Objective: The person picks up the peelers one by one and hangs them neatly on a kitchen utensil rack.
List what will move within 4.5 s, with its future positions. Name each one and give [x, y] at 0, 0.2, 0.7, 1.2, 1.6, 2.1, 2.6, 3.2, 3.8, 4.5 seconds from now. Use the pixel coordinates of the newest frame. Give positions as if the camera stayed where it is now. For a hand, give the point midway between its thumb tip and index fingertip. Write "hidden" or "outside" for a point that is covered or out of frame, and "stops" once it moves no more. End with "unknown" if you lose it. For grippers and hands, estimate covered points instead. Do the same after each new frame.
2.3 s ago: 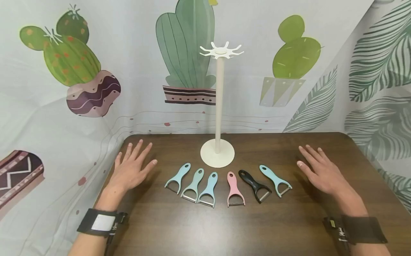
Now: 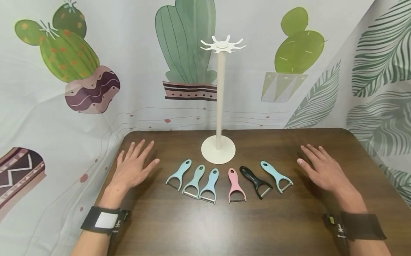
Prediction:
left hand: [152, 151] [152, 152] [154, 155] [157, 157] [163, 161] [171, 165] [178, 167] [181, 170] [181, 170] [177, 170]
right hand: [297, 153] [296, 155] [296, 157] [296, 157] [294, 157] [290, 155] [282, 152] [275, 151] [265, 149] unknown

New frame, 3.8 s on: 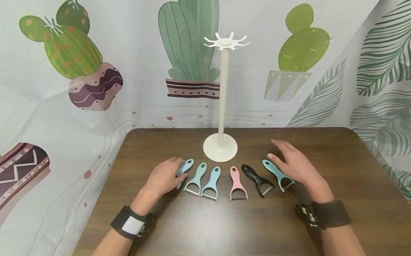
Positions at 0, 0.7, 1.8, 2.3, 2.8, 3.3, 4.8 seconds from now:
light blue peeler: [181, 171] [180, 170] [180, 164] [183, 160] [186, 155] [188, 150] [192, 135]
left hand: [183, 168] [179, 168] [180, 162] [184, 158] [186, 154] [188, 149] [190, 134]

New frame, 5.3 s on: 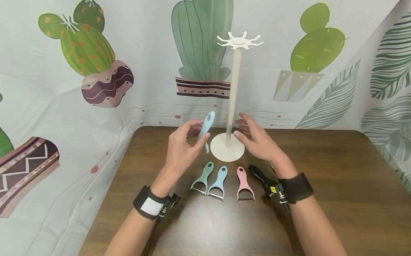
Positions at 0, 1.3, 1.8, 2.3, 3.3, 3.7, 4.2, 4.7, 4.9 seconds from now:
light blue peeler: [205, 129] [214, 107] [221, 99] [226, 93] [229, 68] [230, 60] [230, 60] [231, 63] [231, 64]
left hand: [202, 128] [212, 108] [217, 100] [222, 94] [225, 70] [226, 62] stops
right hand: [234, 123] [226, 116] [223, 115] [220, 112] [219, 116] [219, 117] [221, 118] stops

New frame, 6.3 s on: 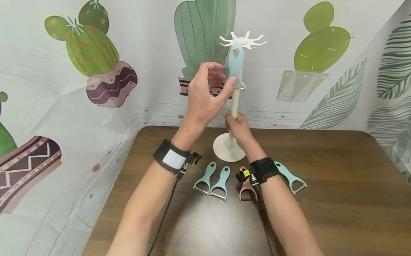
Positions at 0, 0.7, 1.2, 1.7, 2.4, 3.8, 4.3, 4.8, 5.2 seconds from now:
left hand: [224, 74] [211, 91] [209, 101] [207, 113] [208, 127] [211, 153] [209, 159] [209, 164] [209, 167]

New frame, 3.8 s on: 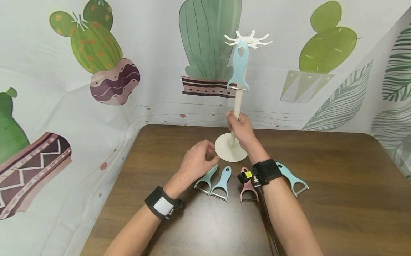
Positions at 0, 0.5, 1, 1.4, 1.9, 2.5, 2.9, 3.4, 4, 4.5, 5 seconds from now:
pale green peeler: [207, 178] [207, 178] [208, 177] [209, 177] [209, 176] [208, 175] [209, 170] [211, 162] [212, 152] [213, 145] [214, 133]
left hand: [213, 153] [211, 159] [210, 163] [211, 167] [211, 168] [210, 168] [211, 163] [213, 156] [213, 147] [213, 140] [213, 129]

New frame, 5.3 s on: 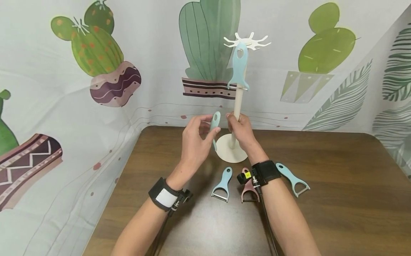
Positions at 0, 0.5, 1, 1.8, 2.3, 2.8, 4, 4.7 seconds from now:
pale green peeler: [214, 128] [214, 120] [214, 111] [216, 95] [217, 88] [218, 79] [223, 63] [226, 64]
left hand: [213, 123] [213, 114] [213, 106] [214, 90] [215, 82] [216, 73] [221, 56] [224, 57]

